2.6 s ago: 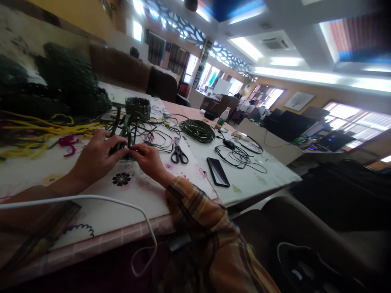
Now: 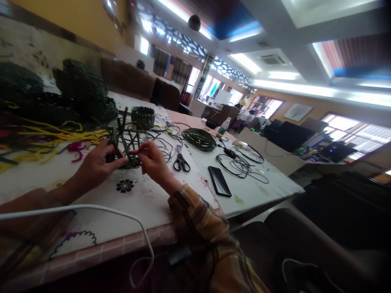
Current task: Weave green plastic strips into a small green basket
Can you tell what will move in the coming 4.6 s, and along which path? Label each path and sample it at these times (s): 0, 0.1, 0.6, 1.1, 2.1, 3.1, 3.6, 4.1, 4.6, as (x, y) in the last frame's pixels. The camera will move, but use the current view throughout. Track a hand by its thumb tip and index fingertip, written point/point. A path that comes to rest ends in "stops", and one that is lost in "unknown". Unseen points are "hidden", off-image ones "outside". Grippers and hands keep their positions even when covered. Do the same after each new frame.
left hand: (127, 158)/(122, 158) (130, 161)/(125, 161) (127, 156)/(122, 156) (122, 151)/(116, 154) (127, 155)/(122, 156) (125, 157)/(120, 157) (127, 160)/(123, 160) (121, 151)/(117, 156) (119, 147)/(116, 146)
right hand: (137, 155)/(138, 151) (140, 157)/(142, 148) (137, 150)/(149, 136) (132, 155)/(133, 154) (144, 155)/(139, 154) (142, 154)/(140, 143) (134, 156)/(135, 154) (130, 164)/(130, 165) (124, 168)/(137, 167)

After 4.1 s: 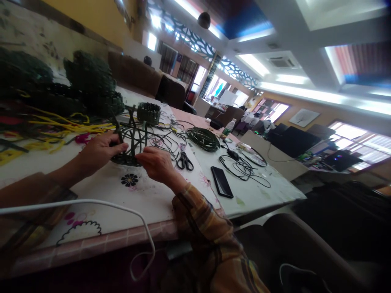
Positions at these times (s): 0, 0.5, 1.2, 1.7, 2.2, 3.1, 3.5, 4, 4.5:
partly woven green basket: (131, 146) (130, 144) (134, 140) (137, 143) (138, 142) (136, 139) (135, 145) (135, 144) (138, 145)
left hand: (128, 145)/(123, 150) (127, 141)/(123, 140) (137, 155)/(139, 144) (131, 149)/(134, 141) (131, 148)/(133, 139) (130, 150)/(134, 149) (140, 161)/(136, 164) (136, 151)/(133, 151) (136, 152)/(133, 155)
right hand: (136, 159)/(136, 160) (130, 163)/(142, 162) (137, 156)/(139, 151) (145, 150)/(147, 152) (145, 148)/(146, 148) (144, 149)/(148, 139) (142, 152)/(140, 143) (138, 156)/(142, 151) (142, 153)/(146, 156)

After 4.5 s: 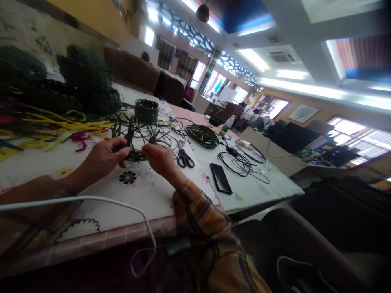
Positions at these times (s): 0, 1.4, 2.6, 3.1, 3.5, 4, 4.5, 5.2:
partly woven green basket: (135, 142) (125, 132) (130, 137) (128, 140) (133, 142) (133, 140) (131, 133) (135, 141)
left hand: (133, 149)/(130, 152) (122, 140)/(114, 143) (133, 150)/(125, 151) (133, 154)/(128, 154) (133, 151)/(125, 153) (133, 148)/(125, 150) (125, 139)/(119, 142) (132, 152)/(124, 155)
right hand: (139, 150)/(143, 154) (156, 141)/(154, 142) (151, 139)/(146, 136) (146, 146)/(137, 140) (156, 138)/(151, 138) (142, 144)/(154, 136) (147, 143)/(152, 142) (169, 133)/(171, 129)

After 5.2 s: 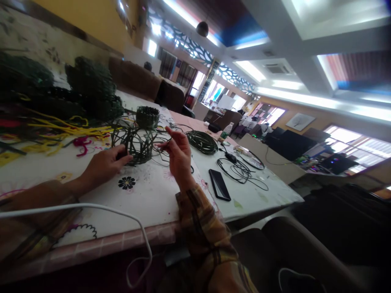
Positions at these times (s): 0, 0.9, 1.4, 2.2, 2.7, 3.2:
left hand: (132, 157)/(124, 160) (133, 160)/(124, 162) (126, 151)/(117, 157) unknown
right hand: (169, 140)/(171, 136) (160, 114)/(162, 114) (168, 129)/(169, 127) (135, 151)/(126, 152) (134, 154)/(125, 147) (136, 154)/(125, 144)

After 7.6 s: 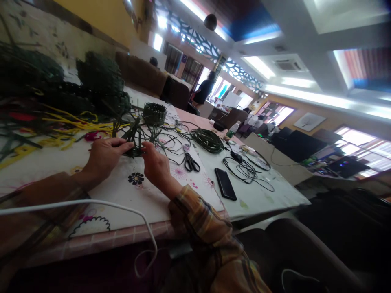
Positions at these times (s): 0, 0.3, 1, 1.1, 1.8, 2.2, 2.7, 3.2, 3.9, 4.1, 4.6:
partly woven green basket: (134, 140) (135, 141) (141, 136) (142, 137) (141, 139) (138, 138) (136, 140) (140, 143) (143, 145) stops
left hand: (134, 143)/(132, 143) (136, 146)/(137, 147) (125, 132)/(126, 128) (126, 133)/(129, 128) (136, 153)/(144, 142) (138, 148)/(145, 142) (135, 145)/(137, 143) (137, 148)/(138, 147) (139, 148)/(136, 147) (141, 149)/(136, 150) (144, 156)/(142, 155)
right hand: (144, 155)/(139, 145) (141, 157)/(137, 150) (154, 150)/(147, 148) (154, 151)/(148, 150) (140, 155)/(136, 155) (141, 159)/(135, 155) (153, 144)/(148, 141) (150, 146)/(145, 144) (152, 144)/(152, 144) (152, 145)/(152, 148) (145, 150)/(151, 148)

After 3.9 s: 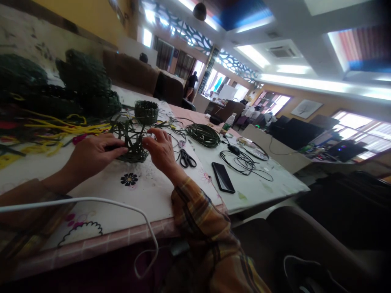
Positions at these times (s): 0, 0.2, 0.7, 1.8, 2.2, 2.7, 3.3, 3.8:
left hand: (128, 148)/(126, 148) (129, 149)/(125, 150) (134, 156)/(133, 155) (133, 154)/(133, 152) (135, 156)/(134, 155) (131, 151)/(129, 150) (131, 154)/(131, 155) (135, 156)/(135, 154)
right hand: (142, 143)/(142, 144) (142, 144)/(143, 147) (135, 149)/(141, 148) (148, 143)/(153, 144) (148, 136)/(150, 139) (146, 139)/(151, 149) (141, 142)/(146, 153) (141, 143)/(148, 152)

